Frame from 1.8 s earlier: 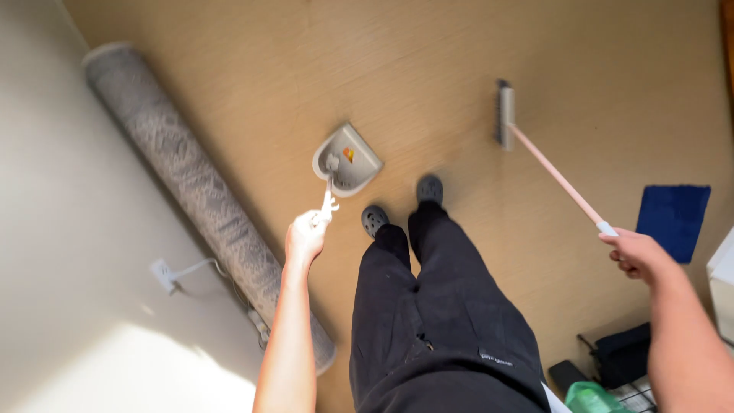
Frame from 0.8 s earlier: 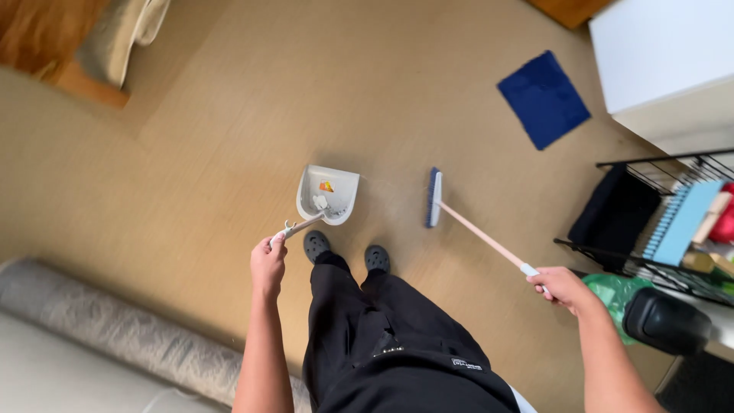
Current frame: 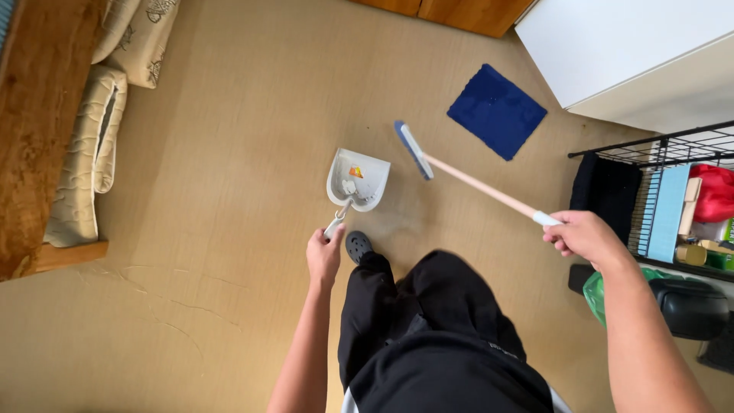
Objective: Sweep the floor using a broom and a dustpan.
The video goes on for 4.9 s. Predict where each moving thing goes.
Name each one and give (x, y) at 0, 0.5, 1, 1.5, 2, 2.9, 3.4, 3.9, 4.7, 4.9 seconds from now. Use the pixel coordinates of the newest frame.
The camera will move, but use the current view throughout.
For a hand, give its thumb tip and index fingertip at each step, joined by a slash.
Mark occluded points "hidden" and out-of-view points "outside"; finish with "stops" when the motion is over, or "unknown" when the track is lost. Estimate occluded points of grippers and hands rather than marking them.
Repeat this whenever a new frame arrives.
broom with pink handle and blue bristles: (468, 180) (477, 35) (433, 117) (363, 61) (413, 155) (454, 171) (450, 268) (402, 235) (441, 329) (412, 333)
white long-handled dustpan: (357, 181) (369, 154) (381, 147) (380, 178) (384, 188) (405, 259) (410, 314) (408, 338) (412, 365) (419, 387)
left hand: (342, 227)/(337, 239) (382, 194)/(372, 203) (405, 187)/(396, 198) (412, 215)/(407, 227) (420, 224)/(417, 236) (438, 312)/(434, 321) (445, 346)/(433, 351) (450, 386)/(446, 390) (455, 410)/(456, 412) outside
right hand: (550, 234)/(542, 233) (536, 61)/(534, 67) (507, 104)/(503, 100) (420, 72)/(419, 68) (478, 115)/(470, 118) (563, 121)/(541, 113) (511, 263)/(508, 257) (476, 213)/(477, 205) (507, 304)/(493, 292) (465, 297)/(454, 287)

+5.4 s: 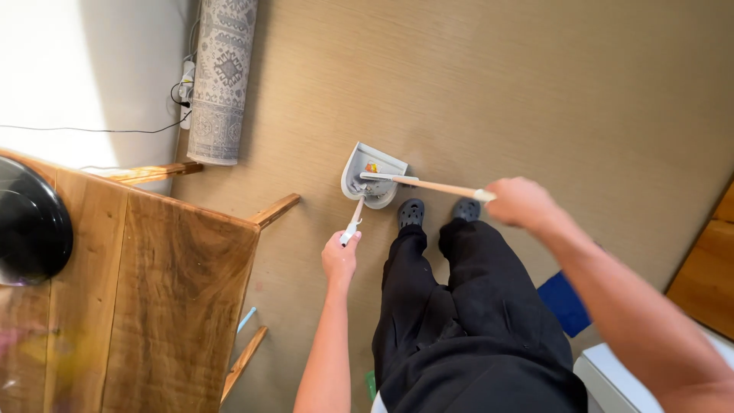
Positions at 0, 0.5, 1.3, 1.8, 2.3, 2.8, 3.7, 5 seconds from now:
broom with pink handle and blue bristles: (427, 185) (405, 140) outside outside outside outside outside outside
white long-handled dustpan: (372, 178) (362, 139) outside outside outside outside (212, 28) outside
left hand: (358, 234)/(351, 237) (359, 196)/(352, 202) (299, 30)/(295, 49) outside/(265, 4) outside outside (227, 108)/(235, 120) outside
right hand: (498, 207)/(492, 208) (447, 160)/(447, 158) outside outside outside outside outside outside

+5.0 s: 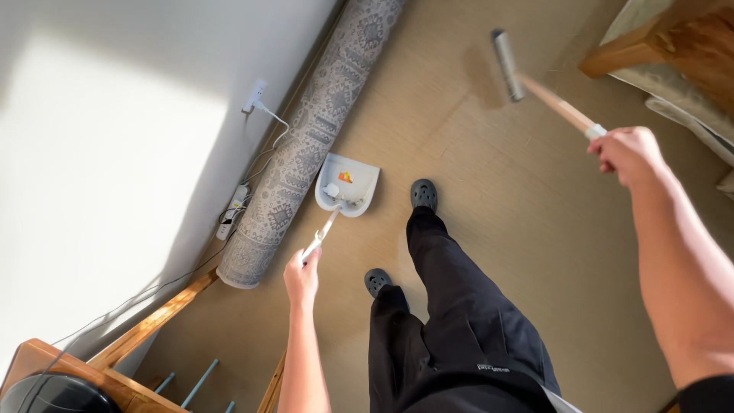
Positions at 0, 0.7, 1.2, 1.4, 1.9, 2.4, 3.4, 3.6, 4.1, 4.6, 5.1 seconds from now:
broom with pink handle and blue bristles: (544, 95) (402, 148) (472, 112) (413, 156) (451, 156) (505, 14) (438, 176) (350, 236) (357, 307) (502, 294) (419, 351)
white long-handled dustpan: (346, 186) (361, 142) (330, 220) (315, 238) (326, 205) (360, 146) (292, 276) (274, 306) (278, 325) (321, 356) (342, 363)
left hand: (317, 251)/(313, 255) (340, 216)/(332, 226) (296, 313)/(292, 311) (289, 321)/(284, 317) (294, 288)/(289, 286) (333, 235)/(329, 236) (264, 362)/(262, 357) (249, 383)/(250, 379) (251, 395)/(251, 389) (296, 412)/(291, 407) (324, 405)/(318, 401)
right hand: (593, 148)/(592, 150) (474, 186)/(465, 176) (529, 153)/(534, 147) (439, 207)/(445, 197) (534, 200)/(540, 183) (523, 66)/(526, 68) (465, 225)/(471, 220) (382, 285)/(386, 278) (440, 345)/(441, 333) (550, 337)/(549, 337) (471, 374)/(475, 367)

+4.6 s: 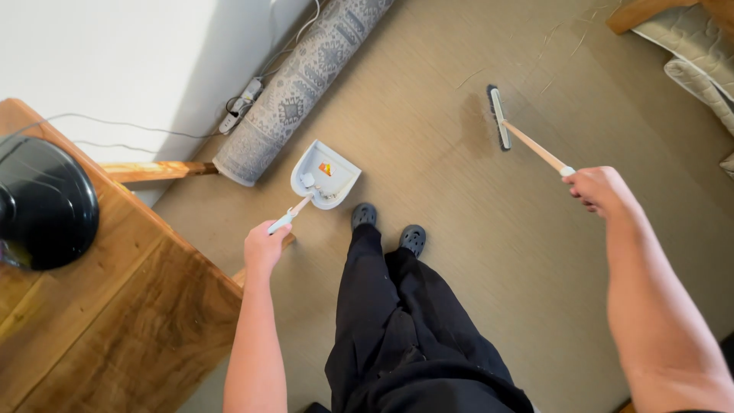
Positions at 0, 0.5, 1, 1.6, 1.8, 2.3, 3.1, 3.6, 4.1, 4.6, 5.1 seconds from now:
broom with pink handle and blue bristles: (523, 138) (426, 195) (410, 163) (326, 191) (293, 204) (292, 238) (309, 243) (331, 262) (365, 247) (291, 325) (355, 324)
white long-handled dustpan: (323, 177) (343, 194) (316, 242) (283, 270) (279, 280) (291, 275) (304, 285) (309, 295) (312, 333) (304, 377) (308, 371)
left hand: (288, 226)/(282, 227) (317, 232)/(310, 234) (304, 290)/(299, 288) (290, 338)/(288, 337) (290, 336)/(290, 336) (306, 334)/(309, 335) (338, 338)/(343, 339) (340, 353)/(342, 354) (328, 393)/(327, 391) outside outside
right hand: (569, 180)/(566, 184) (479, 215)/(483, 215) (451, 207)/(455, 201) (386, 202)/(392, 197) (345, 235)/(348, 228) (359, 247)/(357, 236) (357, 210)/(352, 204) (386, 244)/(383, 242) (417, 276)/(418, 268) (349, 330)/(348, 318) (409, 298)/(407, 287)

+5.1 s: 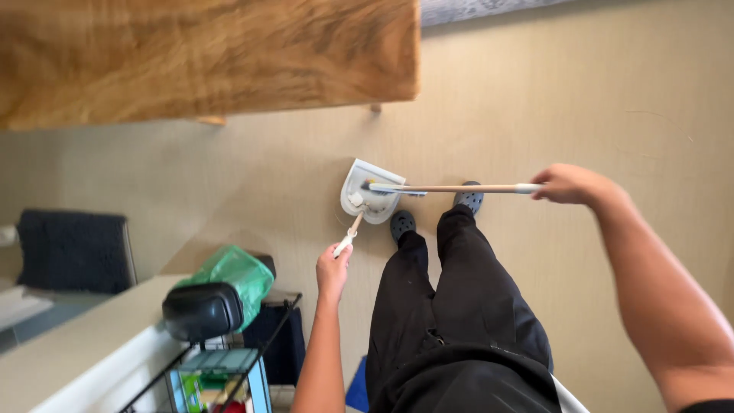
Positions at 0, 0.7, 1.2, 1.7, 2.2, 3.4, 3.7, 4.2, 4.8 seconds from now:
broom with pink handle and blue bristles: (447, 188) (537, 98) (663, 101) (563, 142) (573, 96) (466, 147) (524, 157) (442, 225) (420, 187)
white long-handled dustpan: (370, 193) (486, 109) (488, 110) (480, 119) (460, 131) (427, 138) (427, 168) (384, 247) (364, 261)
left hand: (349, 247)/(348, 249) (458, 163)/(451, 171) (441, 174)/(431, 176) (436, 175)/(424, 179) (419, 188)/(410, 193) (408, 198)/(405, 206) (394, 238)/(390, 242) (374, 297)/(370, 296) (361, 320)/(360, 320)
right hand: (536, 197)/(533, 190) (578, 156)/(574, 155) outside (644, 179)/(639, 180) (583, 164)/(581, 162) (530, 194)/(521, 187) (617, 200)/(617, 184) (474, 287)/(475, 280) (465, 240)/(468, 230)

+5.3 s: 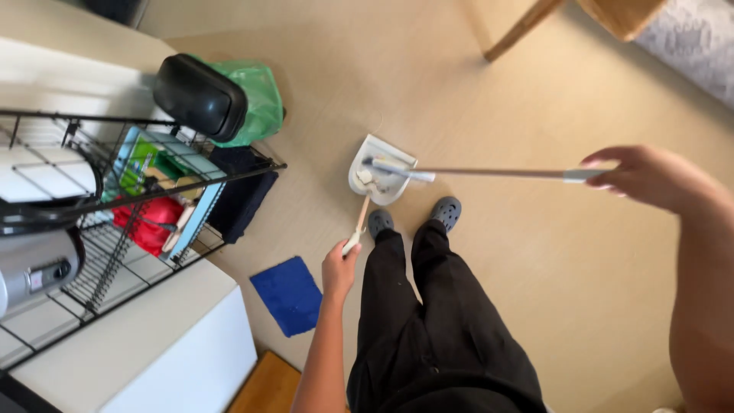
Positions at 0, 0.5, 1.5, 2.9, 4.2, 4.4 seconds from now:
broom with pink handle and blue bristles: (473, 172) (419, 151) (309, 195) (271, 278) (279, 305) (327, 338)
white long-handled dustpan: (381, 172) (361, 197) (236, 289) (243, 336) (330, 397) (349, 396)
left hand: (358, 242)/(352, 241) (357, 260)/(354, 263) (242, 324)/(247, 326) (255, 390)/(257, 384) (366, 411)/(370, 408) outside/(384, 409)
right hand: (594, 182)/(587, 166) (452, 203)/(457, 199) (353, 238)/(359, 233) (320, 295)/(324, 276) (306, 283)/(303, 273) (345, 314)/(342, 304)

